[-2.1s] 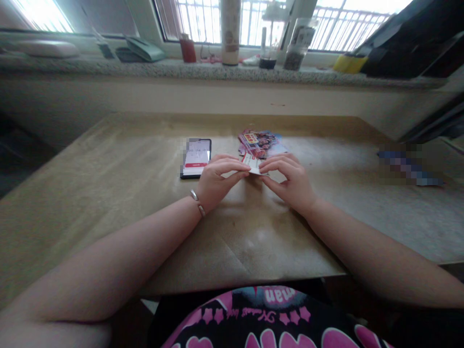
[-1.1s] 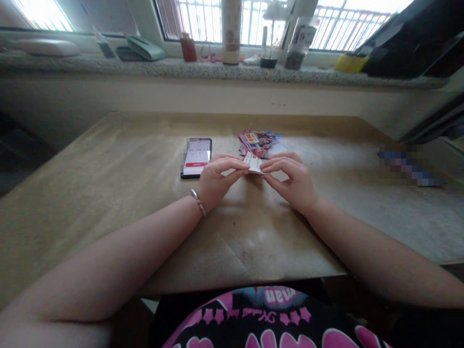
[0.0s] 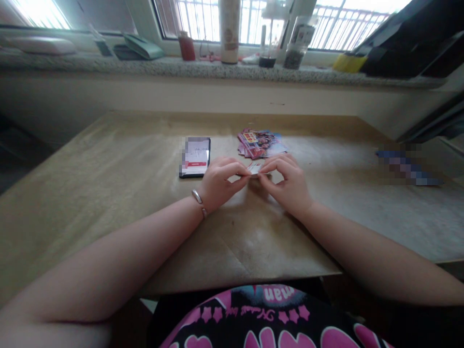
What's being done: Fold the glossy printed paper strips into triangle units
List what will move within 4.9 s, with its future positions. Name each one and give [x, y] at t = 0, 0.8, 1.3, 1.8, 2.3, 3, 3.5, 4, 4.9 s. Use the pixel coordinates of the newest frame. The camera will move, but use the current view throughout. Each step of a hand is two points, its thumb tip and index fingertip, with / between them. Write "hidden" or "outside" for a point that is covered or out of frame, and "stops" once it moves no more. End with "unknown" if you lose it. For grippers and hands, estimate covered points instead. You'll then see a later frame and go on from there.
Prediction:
glossy printed paper sheet: [254, 170] [254, 173] [253, 171] [253, 168] [250, 160] [259, 168] [253, 169] [254, 168] [253, 172]
left hand: [250, 175]/[248, 179] [244, 173]/[248, 175] [243, 172]/[246, 175] [247, 171]/[248, 173] [243, 170]/[236, 159] [249, 179]/[249, 182] [250, 199]/[255, 191] [255, 209]/[260, 191] [250, 195]/[258, 193]
right hand: [260, 174]/[262, 177] [262, 173]/[262, 173] [261, 174]/[261, 175] [260, 175]/[260, 176] [260, 173]/[263, 171] [266, 172]/[269, 180] [268, 180]/[265, 176] [270, 182]/[264, 176] [262, 178]/[264, 181]

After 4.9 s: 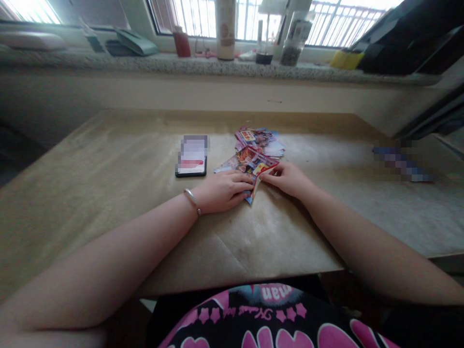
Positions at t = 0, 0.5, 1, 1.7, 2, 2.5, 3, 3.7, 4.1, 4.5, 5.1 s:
glossy printed paper sheet: [251, 170] [250, 168] [250, 172] [245, 167] [246, 170] [247, 171] [262, 149] [255, 174] stops
left hand: [248, 194]/[256, 191] [249, 201]/[255, 191] [247, 195]/[255, 157] [247, 175]/[246, 153] [250, 176]/[248, 167] [250, 172]/[248, 171] [251, 173]/[247, 164] [248, 173]/[247, 172] [248, 173]/[246, 173] [246, 172]/[245, 172] [244, 170]/[243, 171]
right hand: [259, 176]/[262, 179] [262, 174]/[261, 175] [260, 174]/[263, 176] [260, 171]/[254, 169] [256, 173]/[258, 176] [259, 174]/[260, 176] [264, 173]/[261, 175] stops

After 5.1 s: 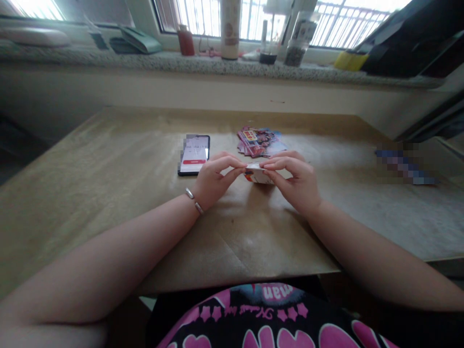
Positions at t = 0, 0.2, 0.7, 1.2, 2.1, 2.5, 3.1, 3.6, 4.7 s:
glossy printed paper sheet: [257, 173] [257, 174] [257, 175] [255, 169] [255, 172] [255, 172] [254, 170] [254, 170] [253, 161]
left hand: [247, 169]/[246, 170] [245, 169]/[245, 171] [250, 171]/[245, 174] [250, 171]/[244, 176] [250, 176]/[249, 178] [252, 178]/[247, 182] [252, 177]/[245, 182] [253, 178]/[244, 182] [240, 169]/[239, 172]
right hand: [266, 171]/[265, 172] [267, 170]/[264, 169] [256, 174]/[255, 173] [258, 174]/[256, 176] [257, 176]/[255, 179] [258, 178]/[256, 181] [260, 178]/[261, 182] [259, 177]/[260, 181] [261, 175]/[261, 176]

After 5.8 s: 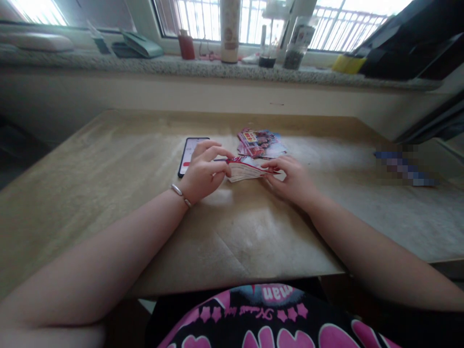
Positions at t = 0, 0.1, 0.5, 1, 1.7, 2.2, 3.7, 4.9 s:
glossy printed paper sheet: [248, 169] [245, 169] [248, 177] [247, 184] [249, 179] [248, 176] stops
left hand: [224, 167]/[228, 177] [221, 165]/[227, 171] [241, 188]/[243, 187] [242, 195]/[237, 197] [246, 196]/[252, 193] [246, 199]/[253, 192] [245, 200]/[256, 194] [247, 199]/[258, 195]
right hand: [265, 174]/[261, 170] [265, 179]/[261, 176] [266, 190]/[261, 192] [263, 190]/[261, 193] [260, 184]/[257, 183] [263, 174]/[261, 174] [258, 174]/[264, 166] [259, 174]/[265, 164]

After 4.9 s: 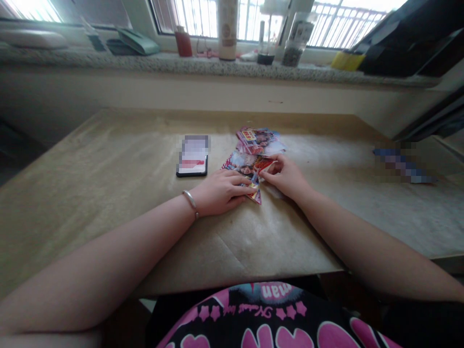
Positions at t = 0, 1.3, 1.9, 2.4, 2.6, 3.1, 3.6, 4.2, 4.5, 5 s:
glossy printed paper sheet: [250, 173] [250, 176] [244, 175] [244, 173] [243, 174] [245, 168] [246, 160] stops
left hand: [247, 198]/[257, 194] [246, 192]/[251, 153] [245, 186]/[247, 150] [247, 184]/[249, 161] [248, 185]/[250, 164] [246, 176]/[248, 160] [249, 172]/[244, 169] [249, 172]/[243, 165] [248, 170]/[242, 170] [248, 170]/[245, 169]
right hand: [258, 173]/[264, 163] [256, 175]/[259, 173] [256, 174]/[250, 173] [251, 180]/[249, 172] [253, 176]/[251, 173] [257, 173]/[252, 170] [256, 173]/[254, 173] stops

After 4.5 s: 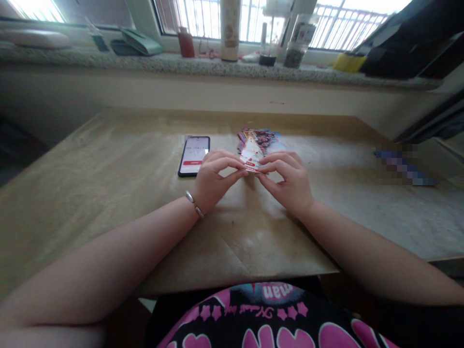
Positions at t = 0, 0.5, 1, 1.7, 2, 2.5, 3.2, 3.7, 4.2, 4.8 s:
glossy printed paper sheet: [251, 157] [249, 160] [250, 165] [250, 167] [250, 167] [251, 168] [250, 171] [253, 171] [254, 165] [252, 171]
left hand: [250, 171]/[244, 170] [250, 171]/[246, 169] [246, 169]/[245, 167] [250, 172]/[244, 173] [248, 171]/[244, 172] [248, 172]/[242, 175] [250, 174]/[243, 178] [253, 178]/[248, 177] [248, 179]/[244, 182] [248, 179]/[242, 184]
right hand: [259, 173]/[260, 175] [258, 175]/[258, 173] [259, 175]/[261, 178] [261, 172]/[262, 176] [262, 173]/[262, 174] [260, 173]/[258, 172] [258, 175]/[257, 176] [256, 179]/[255, 181] stops

